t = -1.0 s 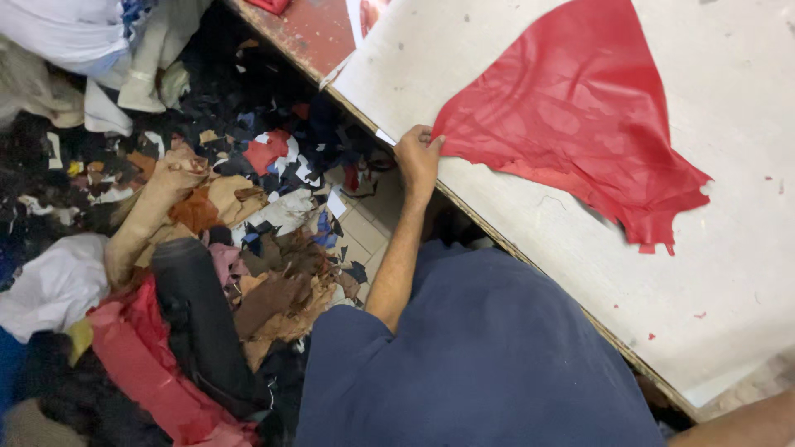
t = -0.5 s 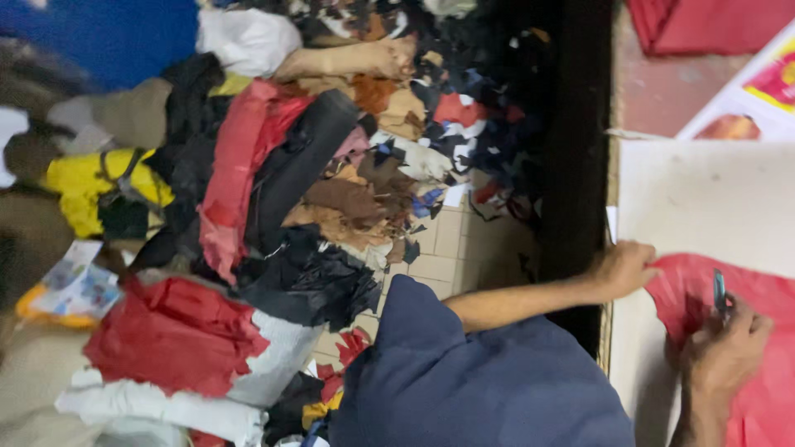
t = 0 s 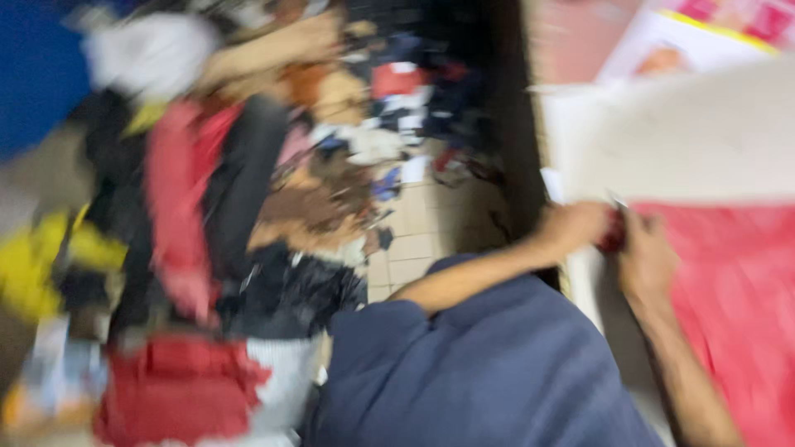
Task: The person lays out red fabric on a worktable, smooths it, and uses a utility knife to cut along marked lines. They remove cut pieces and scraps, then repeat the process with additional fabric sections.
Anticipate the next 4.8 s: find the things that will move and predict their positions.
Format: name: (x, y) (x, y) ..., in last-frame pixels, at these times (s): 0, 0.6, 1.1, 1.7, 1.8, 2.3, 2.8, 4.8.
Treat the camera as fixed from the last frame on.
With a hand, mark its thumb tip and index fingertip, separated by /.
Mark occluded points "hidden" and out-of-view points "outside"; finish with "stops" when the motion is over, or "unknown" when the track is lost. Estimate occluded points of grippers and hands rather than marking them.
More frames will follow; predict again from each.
large red leather piece: (733, 304) (767, 325) (761, 325) (728, 333) (738, 334) (744, 334) (752, 311) hidden
light blue utility knife: (620, 211) outside (740, 210) outside outside outside outside outside
ragged red leather strip: hidden hidden hidden hidden hidden (665, 291) (645, 299) hidden
left hand: (610, 227)/(609, 222) (571, 220)/(556, 222) (699, 222)/(692, 217) (684, 245)/(692, 222) (672, 248)/(677, 235) (725, 204)/(725, 194) (752, 237)/(765, 219) (496, 362)/(502, 340)
right hand: (628, 242)/(625, 211) outside (713, 241)/(745, 213) outside outside/(661, 446) outside outside outside

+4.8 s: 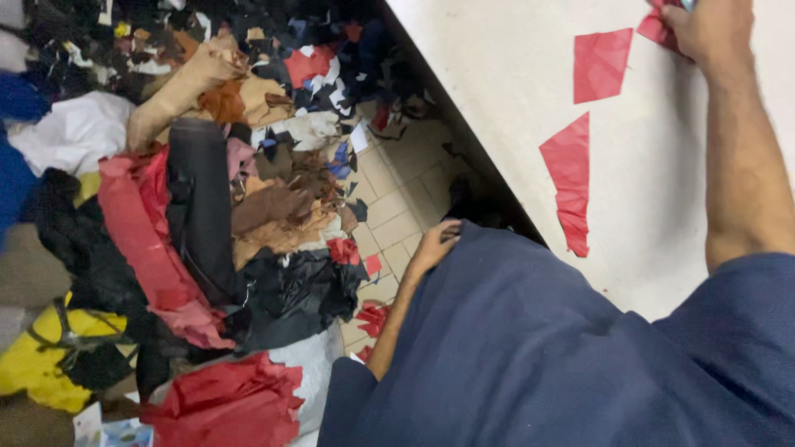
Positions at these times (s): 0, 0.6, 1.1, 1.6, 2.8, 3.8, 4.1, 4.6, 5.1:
light blue utility knife: (687, 5) (592, 158) (476, 198) hidden (511, 128) (737, 408) outside stops
tapered red leather scrap: (569, 174) (583, 175) (415, 205) (366, 184) hidden hidden hidden hidden hidden
small red leather scrap: (658, 27) (434, 183) (367, 208) (367, 208) hidden hidden hidden hidden hidden
left hand: (465, 236)/(465, 216) (434, 196)/(443, 197) (417, 265)/(420, 265) (405, 232)/(405, 228) outside (681, 278)/(675, 312) (691, 309)/(670, 333) (738, 321)/(699, 334) outside
right hand: (657, 20)/(670, 19) (580, 183)/(613, 167) (499, 203)/(490, 176) (599, 84)/(592, 61) (501, 140)/(510, 134) (693, 405)/(730, 407) (747, 409)/outside (700, 283)/(742, 278) (700, 279)/(745, 276)

